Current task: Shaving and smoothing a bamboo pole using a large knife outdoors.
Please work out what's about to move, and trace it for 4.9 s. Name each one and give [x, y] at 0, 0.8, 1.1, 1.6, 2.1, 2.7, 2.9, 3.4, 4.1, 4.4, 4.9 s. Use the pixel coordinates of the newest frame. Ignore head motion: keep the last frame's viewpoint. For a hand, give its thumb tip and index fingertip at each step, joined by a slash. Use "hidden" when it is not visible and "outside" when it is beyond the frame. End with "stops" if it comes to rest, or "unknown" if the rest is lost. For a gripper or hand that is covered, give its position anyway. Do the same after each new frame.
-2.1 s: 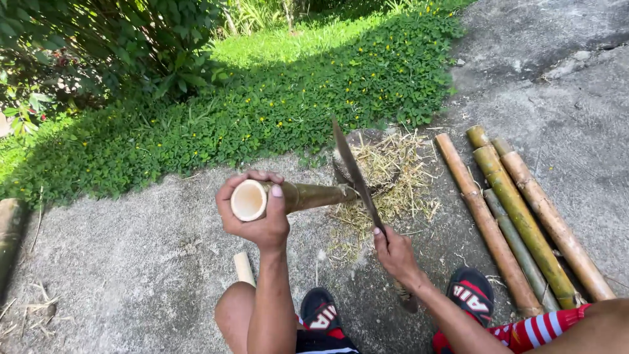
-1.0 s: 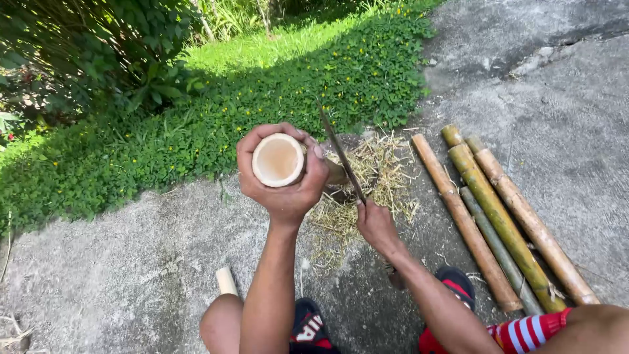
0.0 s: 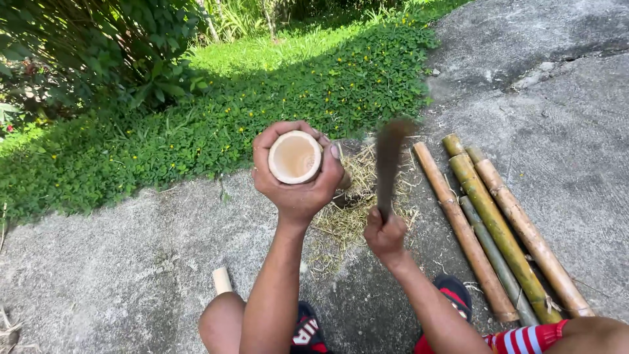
hollow green-brown bamboo pole: [305, 160] [308, 144] [311, 157] [325, 151] [322, 161] [330, 187] [332, 196] [335, 214] [338, 212] [337, 214] [333, 215]
large knife with wrapped handle: [386, 187] [464, 180] [366, 200] [415, 202] [385, 177] [370, 204] [379, 187] [371, 202] [376, 183] [370, 199] [369, 202]
left hand: [333, 145]/[292, 124] [339, 131]/[300, 108] [343, 141]/[305, 118] [359, 138]/[321, 112] [349, 149]/[315, 120] [352, 185]/[326, 153] [340, 202]/[323, 173] [347, 221]/[324, 198] [351, 220]/[327, 199] [350, 225]/[326, 203] [343, 225]/[321, 204]
right hand: [370, 210]/[369, 218] [387, 215]/[384, 219] [372, 217]/[372, 225] [386, 224]/[383, 232] [386, 218]/[385, 226] [372, 229]/[372, 238] [380, 227]/[378, 238] [377, 223]/[379, 229] [380, 217]/[379, 226] [376, 217]/[377, 225] [376, 221]/[378, 229]

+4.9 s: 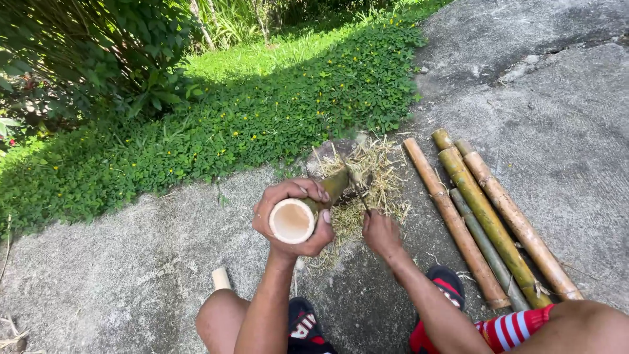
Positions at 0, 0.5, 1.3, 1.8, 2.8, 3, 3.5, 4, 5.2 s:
hollow green-brown bamboo pole: [314, 202] [317, 200] [313, 203] [309, 193] [309, 184] [308, 179] [307, 182] [307, 186] [307, 193]
large knife with wrapped handle: [361, 197] [359, 193] [370, 177] [368, 181] [360, 196] [364, 175] [361, 180] [360, 187] [365, 188]
left hand: [325, 210]/[303, 191] [319, 218]/[297, 200] [316, 215]/[294, 197] [316, 188]/[287, 176] [314, 170]/[285, 159] [313, 168]/[285, 157] [310, 172]/[282, 162] [310, 180]/[283, 168] [299, 197]/[272, 186]

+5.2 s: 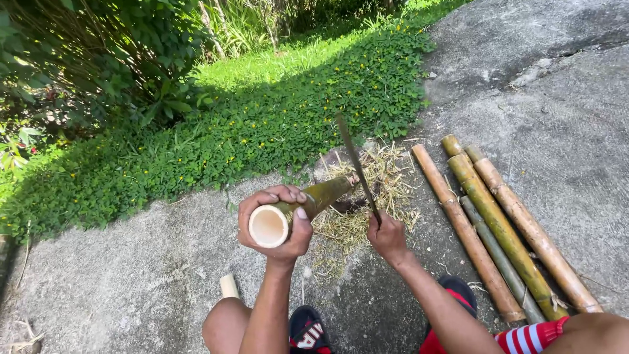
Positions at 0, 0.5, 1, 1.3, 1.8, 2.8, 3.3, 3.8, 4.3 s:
hollow green-brown bamboo pole: [308, 203] [308, 200] [307, 201] [305, 197] [303, 197] [297, 196] [295, 202] [293, 203] [293, 209]
large knife with wrapped handle: [369, 196] [371, 196] [365, 195] [363, 187] [357, 187] [363, 190] [362, 182] [361, 188] [361, 195]
left hand: [299, 207]/[273, 195] [299, 204]/[272, 192] [294, 205]/[269, 195] [287, 189]/[258, 187] [286, 191]/[257, 189] [277, 192]/[248, 190] [274, 208]/[247, 201] [275, 211]/[250, 204] [278, 211]/[252, 206]

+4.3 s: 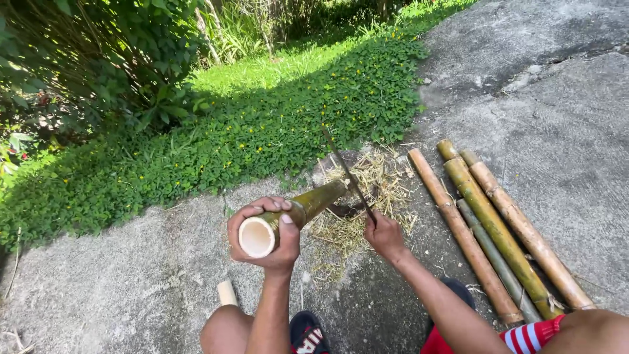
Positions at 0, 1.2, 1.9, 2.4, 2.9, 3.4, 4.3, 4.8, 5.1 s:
hollow green-brown bamboo pole: [299, 210] [268, 220] [266, 223] [266, 225] [265, 228] [263, 228] [267, 219] [265, 209] [252, 232]
large knife with wrapped handle: [362, 199] [364, 217] [358, 220] [360, 214] [359, 213] [362, 215] [322, 237] [342, 217] [360, 219]
left hand: [284, 212]/[259, 207] [202, 245]/[183, 237] [205, 247]/[189, 237] [205, 248]/[190, 238] [207, 254]/[192, 243] [204, 253]/[187, 240] [197, 240]/[185, 233] [192, 225]/[179, 227] [190, 239]/[163, 237]
right hand: [368, 215]/[368, 219] [364, 224]/[362, 228] [358, 225]/[354, 229] [359, 224]/[354, 230] [357, 225]/[354, 232] [361, 229]/[355, 233] [338, 252]/[342, 262] [347, 231]/[343, 238] [363, 244]/[355, 227]

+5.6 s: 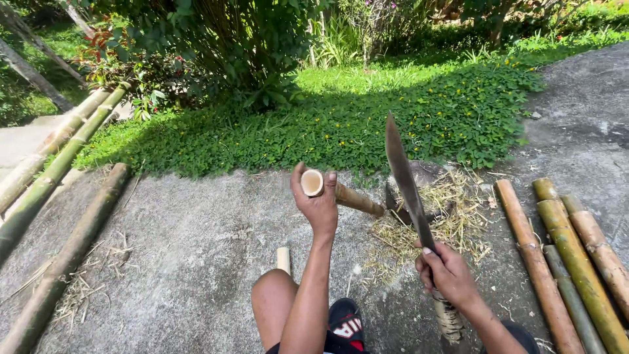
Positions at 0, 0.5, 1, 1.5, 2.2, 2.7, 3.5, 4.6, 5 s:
hollow green-brown bamboo pole: [345, 196] [360, 192] [378, 203] [383, 201] [380, 204] [377, 208] [376, 209] [380, 207] [379, 205]
large knife with wrapped handle: [421, 224] [410, 224] [383, 232] [380, 230] [370, 231] [373, 231] [379, 229] [368, 232] [362, 230]
left hand: [335, 173]/[304, 163] [336, 181]/[323, 169] [357, 210]/[339, 197] [357, 219]/[340, 206] [352, 220]/[334, 208] [350, 224]/[333, 212] [348, 227]/[333, 215] stops
right hand: [426, 248]/[415, 240] [416, 251]/[407, 243] [394, 254]/[393, 253] [393, 257]/[396, 252] [392, 255]/[395, 250] [396, 257]/[397, 251] [396, 255]/[398, 251] [390, 262]/[394, 257] [390, 261]/[395, 256]

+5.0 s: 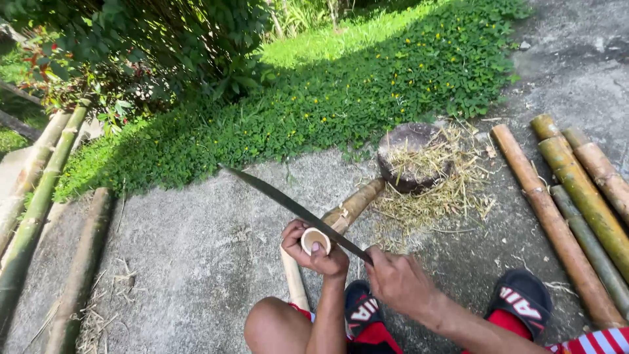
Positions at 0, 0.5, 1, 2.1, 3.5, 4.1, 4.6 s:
large knife with wrapped handle: [339, 239] [351, 248] [368, 234] [350, 242] [344, 247] [348, 250] [369, 237]
left hand: [317, 245]/[303, 234] [324, 249]/[309, 238] [328, 253]/[312, 240] [318, 250]/[301, 240] [320, 251]/[310, 236] stops
right hand: [372, 265]/[377, 258] [372, 273]/[374, 272] [382, 264]/[385, 261] [372, 262]/[375, 258] [373, 277]/[375, 265] [370, 278]/[374, 273] [384, 261]/[388, 261]

